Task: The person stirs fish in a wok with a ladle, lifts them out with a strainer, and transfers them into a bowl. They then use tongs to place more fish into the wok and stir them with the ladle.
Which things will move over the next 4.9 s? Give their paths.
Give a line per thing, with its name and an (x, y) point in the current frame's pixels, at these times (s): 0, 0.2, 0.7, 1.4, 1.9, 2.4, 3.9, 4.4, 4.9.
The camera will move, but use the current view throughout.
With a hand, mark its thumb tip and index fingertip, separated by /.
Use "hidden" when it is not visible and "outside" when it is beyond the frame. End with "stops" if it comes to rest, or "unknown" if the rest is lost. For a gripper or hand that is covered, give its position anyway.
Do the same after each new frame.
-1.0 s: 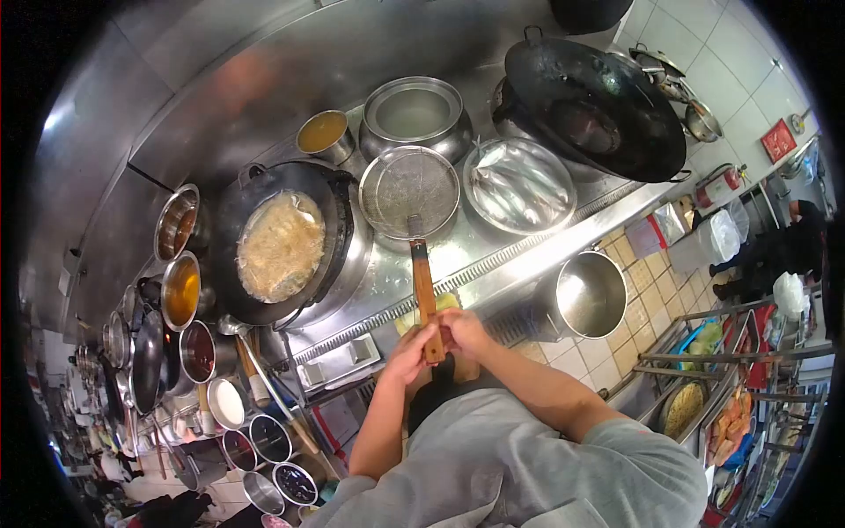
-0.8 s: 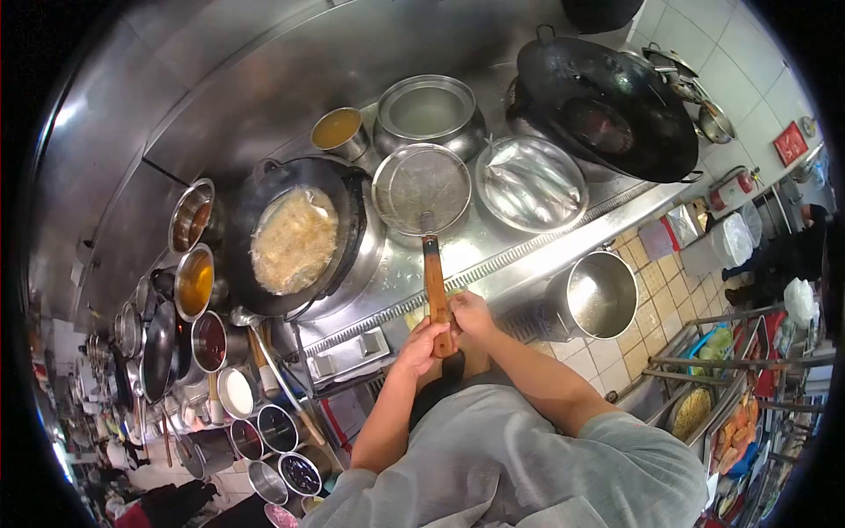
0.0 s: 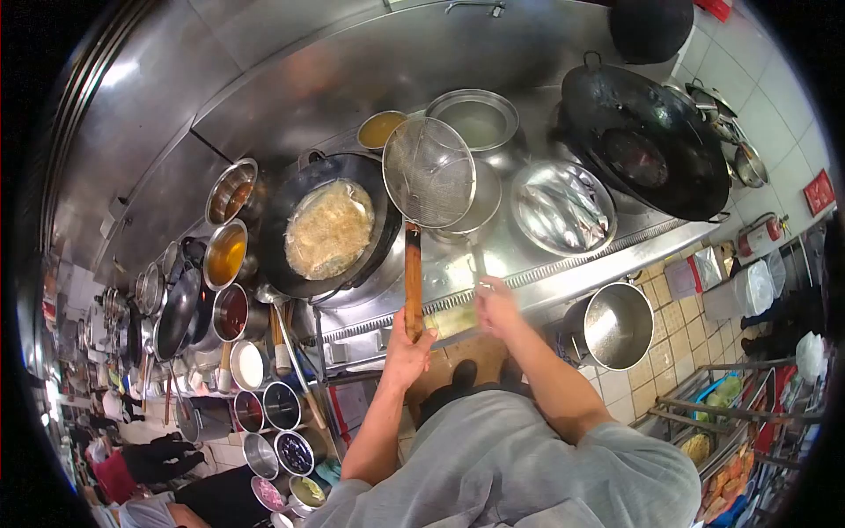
mesh strainer with wooden handle: (426, 189) (419, 193) (453, 232) stops
mesh skimmer with metal handle: (470, 211) (494, 181) (482, 150) (354, 204) (314, 267) (340, 194) (324, 226) stops
white cloth: hidden hidden hidden (381, 365) (381, 365) (381, 365) (381, 365) (379, 365) (391, 384)
left hand: (435, 333)/(416, 310) (441, 333)/(417, 312) (477, 340)/(467, 334) (441, 369)/(443, 370) (385, 445)/(389, 446) (392, 467)/(395, 466) (400, 460)/(393, 460) (367, 378)/(351, 375) (400, 421)/(402, 430)
right hand: (479, 292)/(478, 284) (529, 288)/(534, 263) (531, 257)/(533, 230) (483, 296)/(468, 275) (394, 321)/(381, 303) (388, 282)/(384, 259) (396, 286)/(393, 258) (528, 405)/(531, 401) (544, 483)/(549, 477)

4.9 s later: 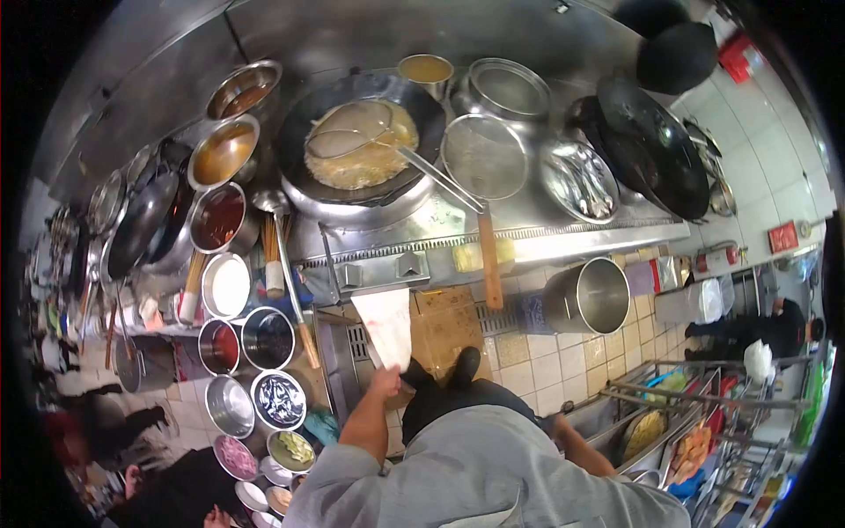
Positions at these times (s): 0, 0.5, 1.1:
white cloth: (385, 325) (404, 321) (416, 325)
left hand: (399, 364)/(399, 375) (442, 350)/(449, 355) (445, 346)/(446, 356)
right hand: (542, 433)/(545, 429) (444, 346)/(440, 359) (498, 361)/(497, 362)

